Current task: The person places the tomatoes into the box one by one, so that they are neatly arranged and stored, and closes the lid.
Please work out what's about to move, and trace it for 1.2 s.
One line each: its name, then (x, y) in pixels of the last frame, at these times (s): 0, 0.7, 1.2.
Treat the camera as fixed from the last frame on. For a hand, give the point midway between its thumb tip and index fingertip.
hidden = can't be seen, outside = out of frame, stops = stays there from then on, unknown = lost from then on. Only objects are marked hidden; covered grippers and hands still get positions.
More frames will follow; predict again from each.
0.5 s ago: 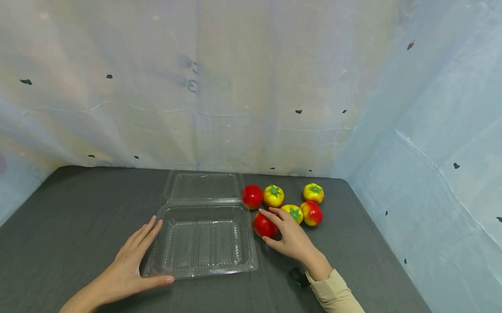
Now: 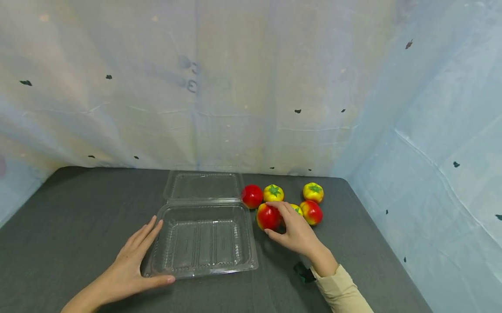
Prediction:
red and yellow tomato: (269, 217) (261, 205) (249, 200)
right hand: (263, 219) (256, 208) (245, 203)

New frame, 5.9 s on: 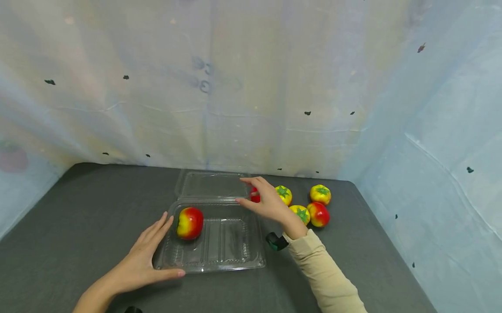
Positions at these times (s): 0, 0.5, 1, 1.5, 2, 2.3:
right hand: (235, 192) (244, 188) (245, 192) (246, 195) (250, 199) (251, 199)

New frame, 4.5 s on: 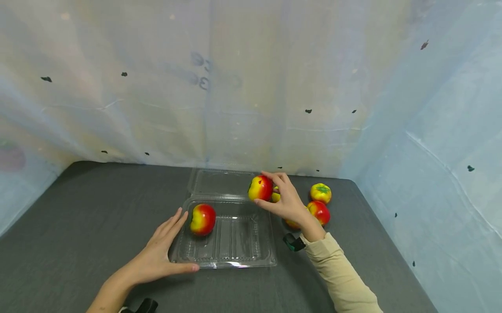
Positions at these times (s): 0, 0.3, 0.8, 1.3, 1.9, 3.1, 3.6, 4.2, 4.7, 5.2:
red and yellow tomato: (261, 189) (255, 192) (243, 200) (234, 210) (227, 218) (224, 223) stops
right hand: (255, 188) (248, 192) (238, 202) (229, 211) (221, 218) (219, 220) (235, 211) (256, 203) (274, 204) (283, 209)

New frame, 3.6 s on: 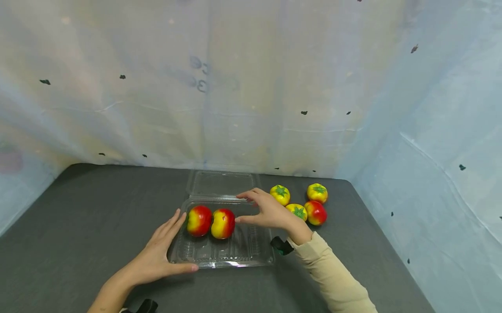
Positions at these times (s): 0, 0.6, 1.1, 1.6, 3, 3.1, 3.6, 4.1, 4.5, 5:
yellow and red tomato with green stem: (296, 214) (296, 214) (296, 214) (296, 212) (291, 216) (290, 216) (286, 219) (288, 219) (287, 211) (279, 206)
right hand: (234, 211) (254, 202) (272, 204) (281, 208) (282, 216) (280, 217) (276, 220) (279, 218) (280, 212) (271, 208)

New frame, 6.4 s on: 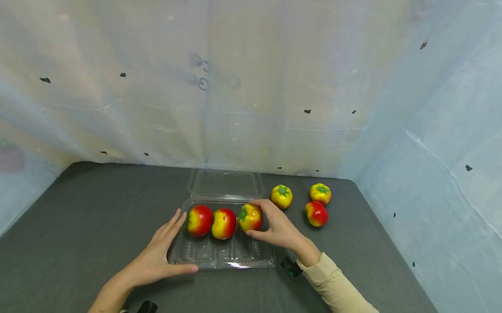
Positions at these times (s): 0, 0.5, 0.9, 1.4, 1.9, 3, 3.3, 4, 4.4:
right hand: (246, 219) (241, 222) (241, 222) (249, 218) (261, 205) (273, 193) (274, 193) (278, 194) (279, 194)

